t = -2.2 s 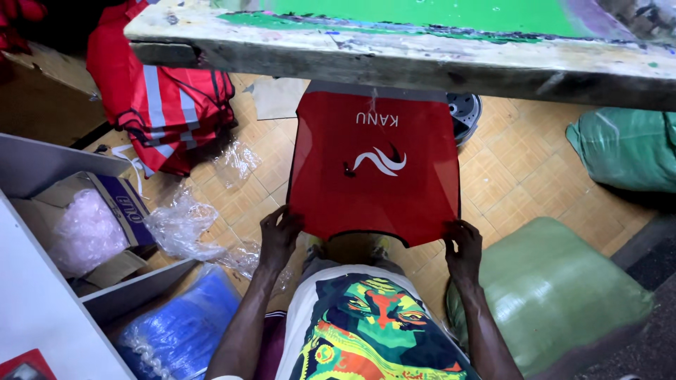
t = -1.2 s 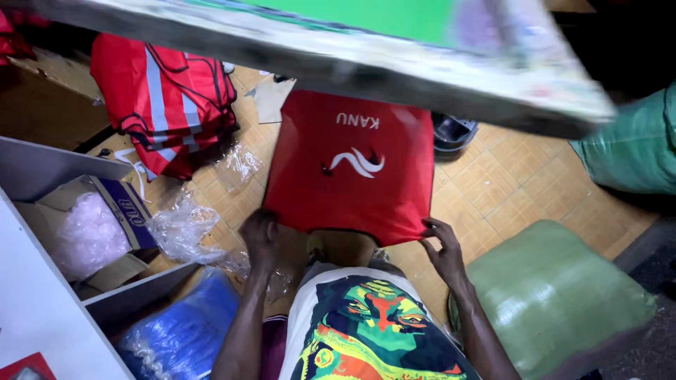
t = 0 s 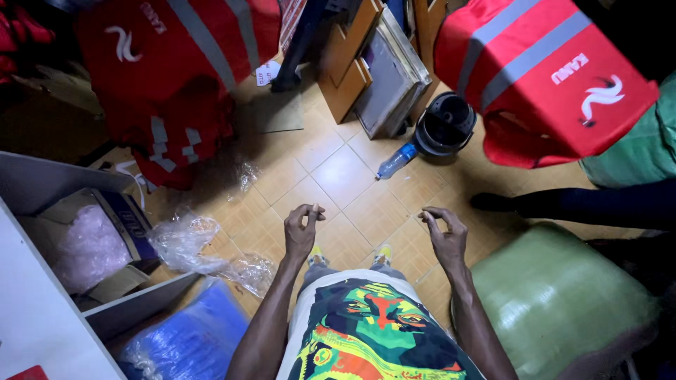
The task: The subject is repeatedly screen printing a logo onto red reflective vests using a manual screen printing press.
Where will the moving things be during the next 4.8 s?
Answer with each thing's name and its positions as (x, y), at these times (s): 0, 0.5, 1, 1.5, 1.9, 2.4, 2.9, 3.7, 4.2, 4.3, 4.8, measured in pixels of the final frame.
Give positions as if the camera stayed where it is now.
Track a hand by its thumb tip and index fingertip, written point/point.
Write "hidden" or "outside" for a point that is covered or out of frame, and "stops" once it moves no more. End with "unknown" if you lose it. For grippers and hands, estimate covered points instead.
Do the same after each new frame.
red KANU reflective vest: (549, 76) (549, 76) (419, 113) (408, 114) (383, 116) (371, 117) (372, 118) (370, 129) (365, 141) stops
left hand: (317, 205)/(324, 213) (333, 207)/(340, 208) (371, 221)/(374, 203) (382, 226)/(379, 195) (351, 215)/(345, 188) (341, 212)/(335, 188) (340, 213)/(336, 189) (302, 182)/(298, 174) (282, 225)/(283, 221) (286, 231)/(274, 215) (279, 235)/(277, 232)
right hand: (426, 213)/(423, 210) (430, 201)/(425, 199) (408, 207)/(412, 191) (396, 222)/(406, 200) (388, 217)/(391, 194) (386, 196)/(399, 174) (396, 176)/(407, 155) (430, 208)/(427, 204) (437, 240)/(455, 212) (433, 245)/(441, 225) (430, 238)/(431, 234)

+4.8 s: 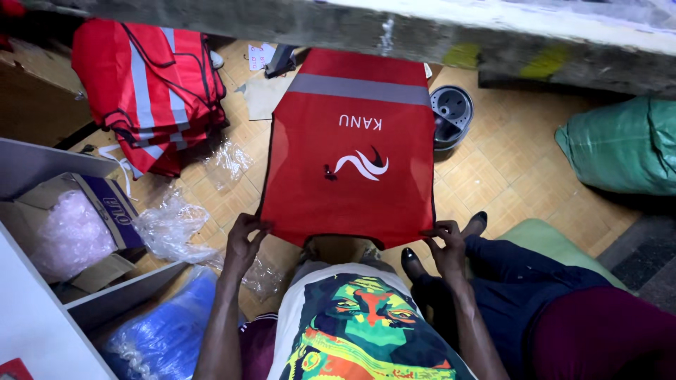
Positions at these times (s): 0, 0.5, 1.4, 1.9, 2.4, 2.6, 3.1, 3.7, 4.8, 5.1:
red KANU reflective vest: (357, 137) (363, 124) (361, 121) (359, 122) (357, 122) (356, 124) (359, 139) (354, 133) (363, 122) (363, 122)
left hand: (270, 231)/(268, 228) (282, 213)/(282, 195) (323, 219)/(317, 183) (319, 219)/(314, 183) (306, 209)/(273, 178) (297, 203)/(272, 173) (278, 227)/(270, 208) (272, 226)/(270, 221) (303, 221)/(302, 219) (343, 213)/(338, 188)
right hand: (423, 238)/(425, 233) (413, 222)/(417, 204) (380, 212)/(393, 187) (387, 202)/(407, 179) (394, 211)/(412, 191) (401, 226)/(407, 210) (423, 247)/(442, 213) (422, 236)/(424, 229) (419, 225)/(415, 224) (382, 217)/(383, 206)

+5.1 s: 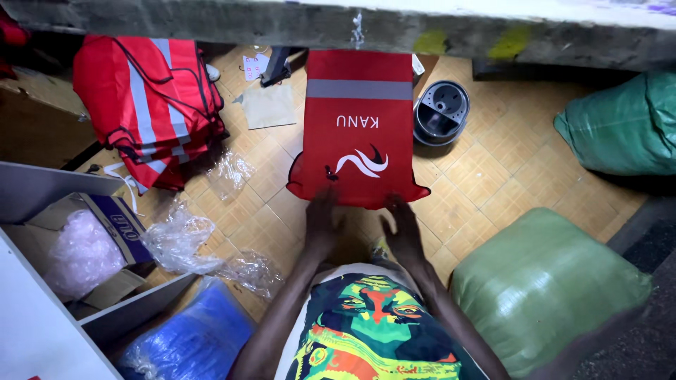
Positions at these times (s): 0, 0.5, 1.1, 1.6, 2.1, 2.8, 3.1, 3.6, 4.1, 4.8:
red KANU reflective vest: (357, 121) (355, 119) (350, 118) (352, 116) (350, 114) (351, 115) (349, 116) (345, 116) (341, 115) (339, 117)
left hand: (344, 213)/(337, 189) (340, 218)/(327, 182) (352, 210)/(336, 178) (365, 195)/(365, 166) (367, 189)/(362, 162) (365, 147)/(357, 119) (348, 143)/(340, 119) (323, 157)/(320, 137) (316, 188)/(300, 167) (326, 199)/(316, 169)
right hand: (382, 214)/(382, 204) (356, 195)/(367, 165) (356, 208)/(368, 178) (364, 211)/(370, 179) (366, 217)/(369, 182) (367, 222)/(371, 184) (364, 222)/(369, 185) (354, 214)/(374, 179) (378, 222)/(368, 211) (363, 232)/(353, 227)

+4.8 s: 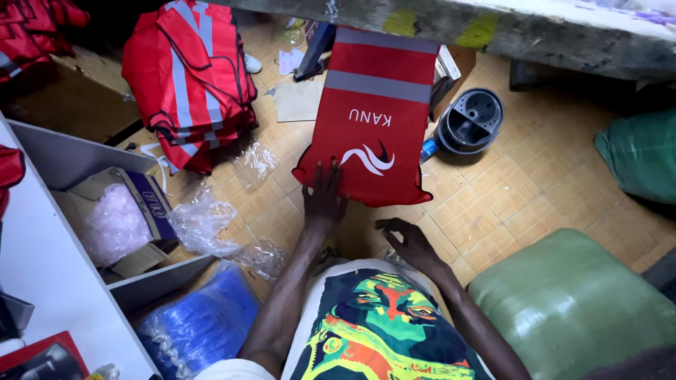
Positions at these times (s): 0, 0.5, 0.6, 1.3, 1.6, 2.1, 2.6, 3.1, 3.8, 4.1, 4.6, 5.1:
red KANU reflective vest: (371, 116) (371, 115) (370, 116) (372, 116) (370, 116) (372, 136) (370, 134) (372, 134) (374, 134) (376, 134) stops
left hand: (349, 196)/(342, 166) (351, 188)/(342, 163) (358, 187)/(347, 159) (358, 189)/(346, 161) (302, 172)/(288, 162) (287, 215)/(282, 209) (287, 227)/(284, 219) (291, 228)/(284, 211) (291, 220)/(288, 212) (291, 217)/(289, 218) (291, 215)/(298, 213) (299, 212)/(318, 199)
right hand: (383, 232)/(374, 226) (381, 214)/(381, 198) (373, 203)/(375, 182) (382, 201)/(386, 176) (420, 202)/(427, 183) (431, 245)/(438, 235) (428, 245)/(431, 239) (433, 241)/(436, 241) (441, 236)/(442, 233) (440, 240)/(441, 236) (441, 233)/(436, 229) (436, 230)/(432, 230)

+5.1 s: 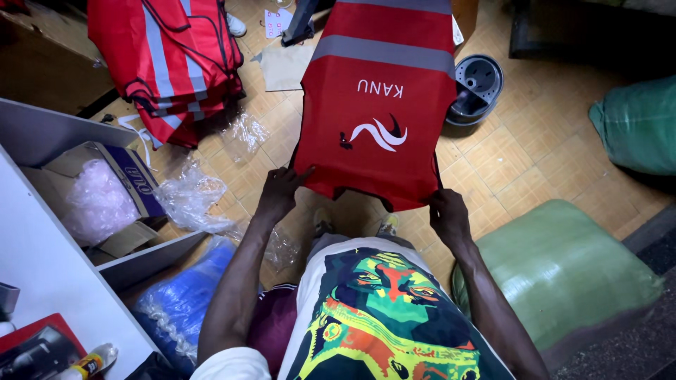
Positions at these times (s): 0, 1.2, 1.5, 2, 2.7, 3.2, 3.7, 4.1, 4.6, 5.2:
red KANU reflective vest: (378, 99) outside outside hidden hidden hidden hidden hidden hidden hidden
red KANU reflective vest: hidden (605, 67) (605, 67) (466, 87) (404, 85) (395, 81) (394, 86) (398, 88) (383, 112) (392, 132)
left hand: (291, 188)/(311, 173) (357, 173)/(358, 171) (377, 186)/(377, 182) (391, 187)/(390, 163) (367, 190)/(372, 151) (369, 181)/(379, 140) (397, 125)/(388, 96) (340, 123)/(325, 99) (293, 185)/(290, 179) (295, 206)/(287, 190)
right hand: (433, 204)/(429, 205) (412, 183)/(405, 180) (408, 192)/(401, 187) (406, 185)/(416, 156) (392, 186)/(400, 152) (386, 179)/(400, 136) (389, 183)/(399, 137) (429, 157)/(450, 144) (436, 211)/(438, 200) (446, 226)/(455, 212)

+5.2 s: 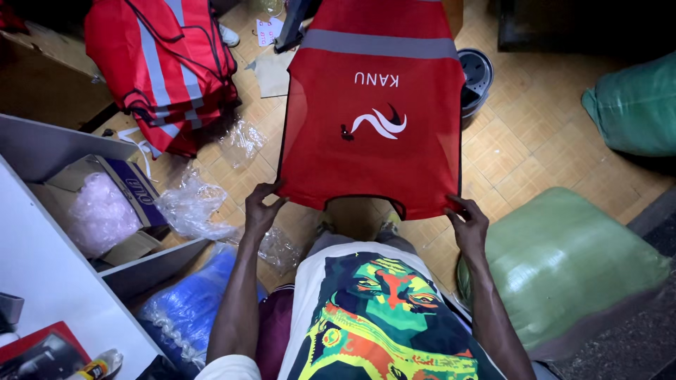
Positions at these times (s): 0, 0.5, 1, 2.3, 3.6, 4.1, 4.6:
red KANU reflective vest: (375, 100) (376, 96) (375, 93) (375, 80) (373, 85) stops
left hand: (292, 198)/(284, 182) (288, 193)/(284, 190) (290, 186)/(278, 186) (356, 184)/(351, 180) (369, 197)/(355, 182) stops
right hand: (443, 209)/(450, 194) (449, 202)/(454, 199) (441, 200)/(447, 197) (378, 197)/(380, 185) (379, 195)/(379, 194) (375, 200)/(376, 196) (380, 194)/(378, 191)

